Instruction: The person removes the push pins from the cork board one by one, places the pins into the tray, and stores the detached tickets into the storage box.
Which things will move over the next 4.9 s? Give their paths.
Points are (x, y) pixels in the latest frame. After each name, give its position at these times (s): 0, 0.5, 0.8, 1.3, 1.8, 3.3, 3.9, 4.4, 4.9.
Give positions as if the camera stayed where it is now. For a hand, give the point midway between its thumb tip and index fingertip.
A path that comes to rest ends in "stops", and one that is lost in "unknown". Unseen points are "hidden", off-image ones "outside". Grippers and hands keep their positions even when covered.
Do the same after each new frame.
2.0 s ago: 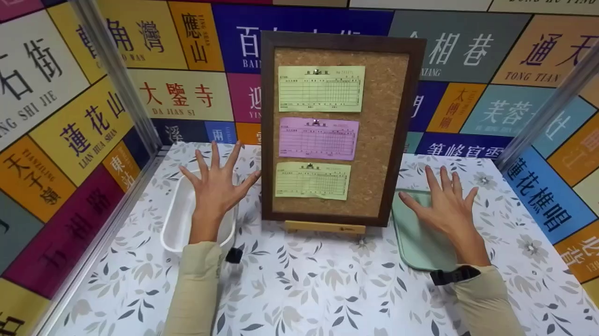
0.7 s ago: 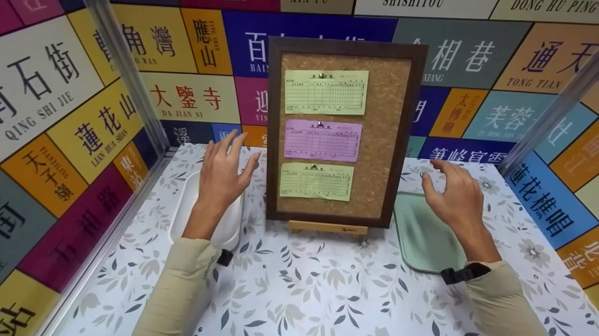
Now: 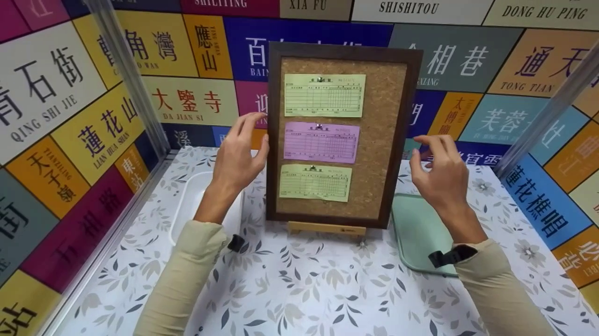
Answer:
left hand: (273, 122) (284, 106) (289, 100) (294, 94) (296, 88) (295, 88) (294, 87) (293, 89) (293, 92)
right hand: (419, 141) (395, 129) (378, 124) (354, 115) (340, 104) (330, 79) stops

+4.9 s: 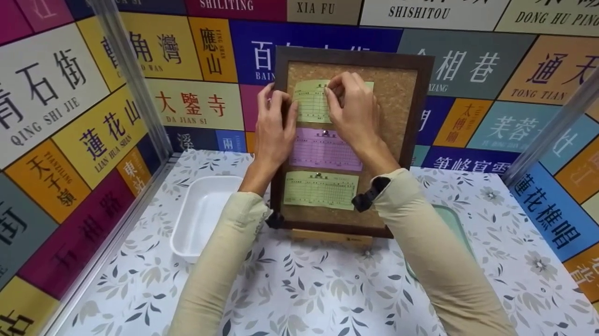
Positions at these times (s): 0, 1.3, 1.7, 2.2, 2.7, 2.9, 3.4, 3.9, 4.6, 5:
green paper ticket: (327, 102) (328, 105) (323, 109) (300, 117) (283, 126) (268, 129) (256, 141) (249, 170) (232, 192) (231, 203)
small metal push pin: (327, 87) (344, 114) (369, 123) (396, 148) (409, 182) (419, 181) (426, 184) (428, 190) (426, 194) (423, 196)
left hand: (299, 98) (296, 106) (291, 111) (268, 123) (251, 136) (238, 139) (226, 145) (221, 146) (226, 157) (235, 170)
right hand: (334, 85) (354, 111) (378, 120) (404, 141) (419, 168) (427, 177) (432, 186) (434, 186) (433, 190) (431, 192)

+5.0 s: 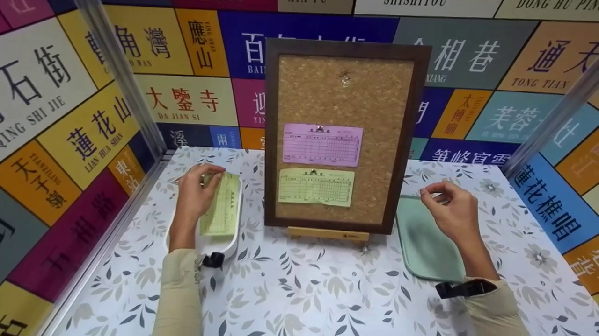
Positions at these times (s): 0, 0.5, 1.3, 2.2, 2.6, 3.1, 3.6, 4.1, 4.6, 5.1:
green paper ticket: (220, 204) (221, 207) (223, 211) (218, 224) stops
small metal push pin: (421, 191) (419, 199) (417, 218) (417, 220) (417, 220) (417, 220) hidden hidden hidden hidden
left hand: (229, 167) (228, 176) (226, 183) (233, 173) (246, 165) (261, 157) (272, 155) (283, 140) (289, 131) (293, 128)
right hand: (429, 187) (424, 197) (425, 213) (420, 204) (420, 198) (418, 189) (409, 183) (385, 168) (358, 156) (347, 145)

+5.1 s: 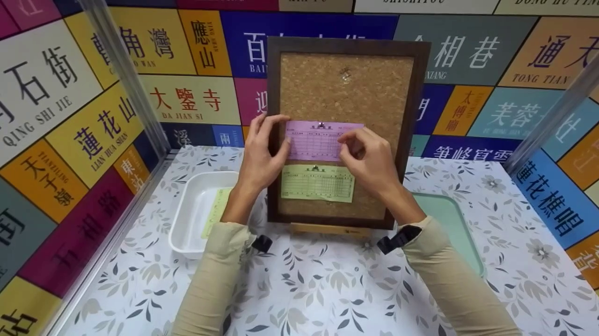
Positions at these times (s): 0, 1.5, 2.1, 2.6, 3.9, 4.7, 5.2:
pink paper ticket: (323, 141) (320, 142) (319, 142) (320, 142) (308, 141) (288, 139) (267, 150)
small metal push pin: (320, 124) (321, 125) (318, 126) (318, 129) (350, 143) (386, 156) (413, 171)
left hand: (294, 125) (294, 128) (295, 128) (294, 128) (277, 129) (256, 135) (235, 144)
right hand: (348, 141) (328, 125) (326, 124) (326, 126) (357, 140) (394, 153) (420, 167)

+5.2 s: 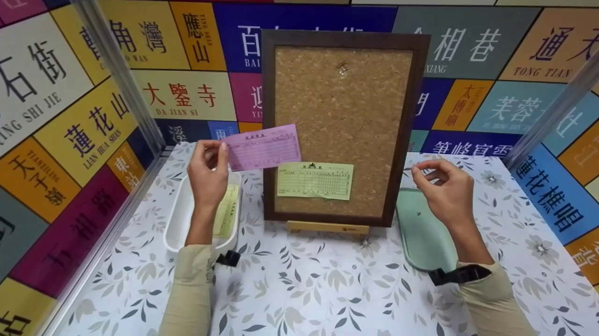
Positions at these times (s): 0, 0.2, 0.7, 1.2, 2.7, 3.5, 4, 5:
pink paper ticket: (262, 147) (252, 150) (224, 160) (210, 165) (222, 211) stops
small metal push pin: (412, 168) (423, 172) (430, 188) (422, 206) (420, 214) stops
left hand: (230, 141) (221, 143) (198, 145) (187, 151) (232, 179) (247, 168) (261, 158) (280, 164)
right hand: (419, 164) (426, 171) (434, 184) (427, 202) (425, 212) (432, 202) (432, 187) (412, 181)

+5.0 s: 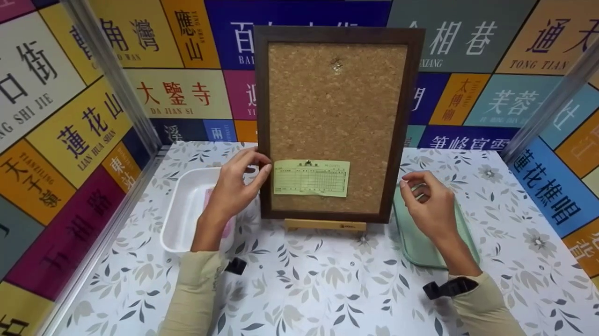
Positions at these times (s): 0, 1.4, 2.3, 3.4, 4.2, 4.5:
right hand: (408, 177) (336, 171) (319, 164) stops

